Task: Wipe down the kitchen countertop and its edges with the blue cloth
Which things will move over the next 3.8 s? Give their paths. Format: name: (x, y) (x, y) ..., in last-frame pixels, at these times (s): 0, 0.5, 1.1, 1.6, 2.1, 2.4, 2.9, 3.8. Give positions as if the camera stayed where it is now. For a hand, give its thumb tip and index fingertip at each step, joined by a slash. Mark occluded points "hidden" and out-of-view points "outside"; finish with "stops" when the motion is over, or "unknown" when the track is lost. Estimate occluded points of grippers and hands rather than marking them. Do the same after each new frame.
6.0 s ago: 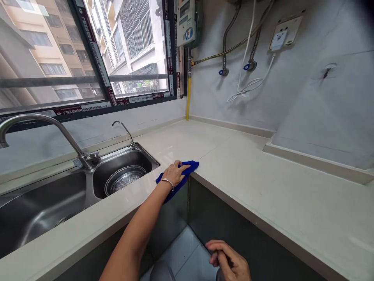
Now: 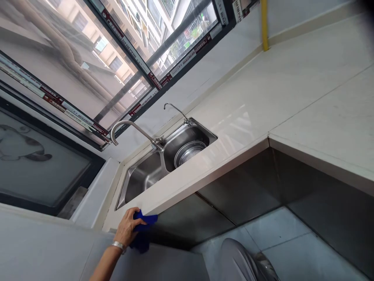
blue cloth: (141, 229) (202, 188) (248, 158) (283, 225) outside outside (300, 135) hidden
left hand: (137, 226)/(147, 223) (204, 187)/(213, 182) (258, 166)/(271, 156) (278, 186)/(282, 181) (204, 148)/(211, 140) (190, 147)/(195, 143) (202, 150)/(207, 147) (199, 153)/(204, 151)

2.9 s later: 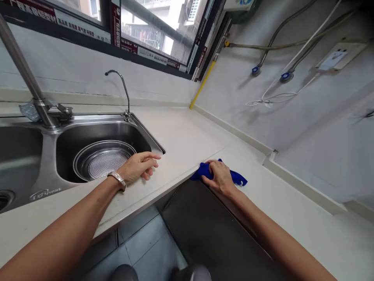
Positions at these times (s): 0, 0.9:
blue cloth: (215, 173) (286, 248)
left hand: (158, 163)/(161, 160) (151, 165)/(156, 164)
right hand: (205, 177)/(211, 174) (282, 254)/(277, 230)

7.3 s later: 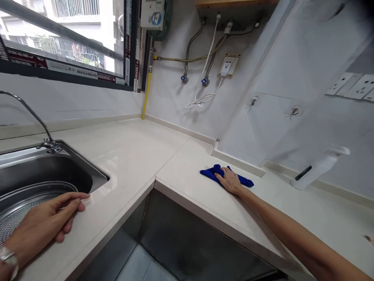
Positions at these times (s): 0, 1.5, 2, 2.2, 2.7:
blue cloth: (223, 176) (118, 202) (150, 183) (151, 182) (90, 232)
right hand: (216, 173)/(218, 169) (102, 212)/(99, 197) (155, 201)/(140, 185) (155, 197)/(146, 173) (106, 264)/(77, 244)

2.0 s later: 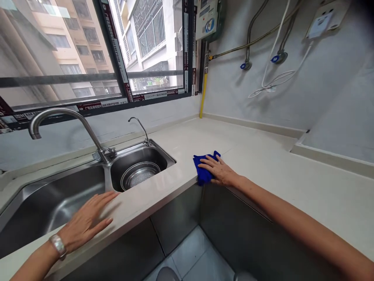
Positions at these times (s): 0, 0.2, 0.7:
blue cloth: (205, 167) (206, 167) (169, 185)
left hand: (111, 216)/(117, 194) (106, 232)/(109, 204) (112, 239)/(114, 207)
right hand: (209, 181)/(197, 167) (209, 179)/(202, 160) (178, 205)/(164, 187)

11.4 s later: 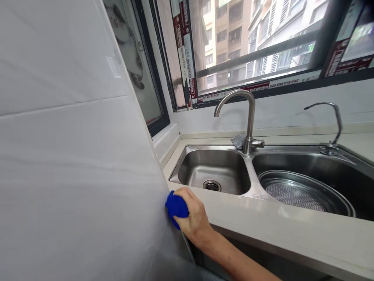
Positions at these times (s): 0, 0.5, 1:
blue cloth: (176, 208) (252, 204) (294, 214)
right hand: (178, 214)/(172, 202) (243, 198)/(246, 187) (298, 229)/(293, 216)

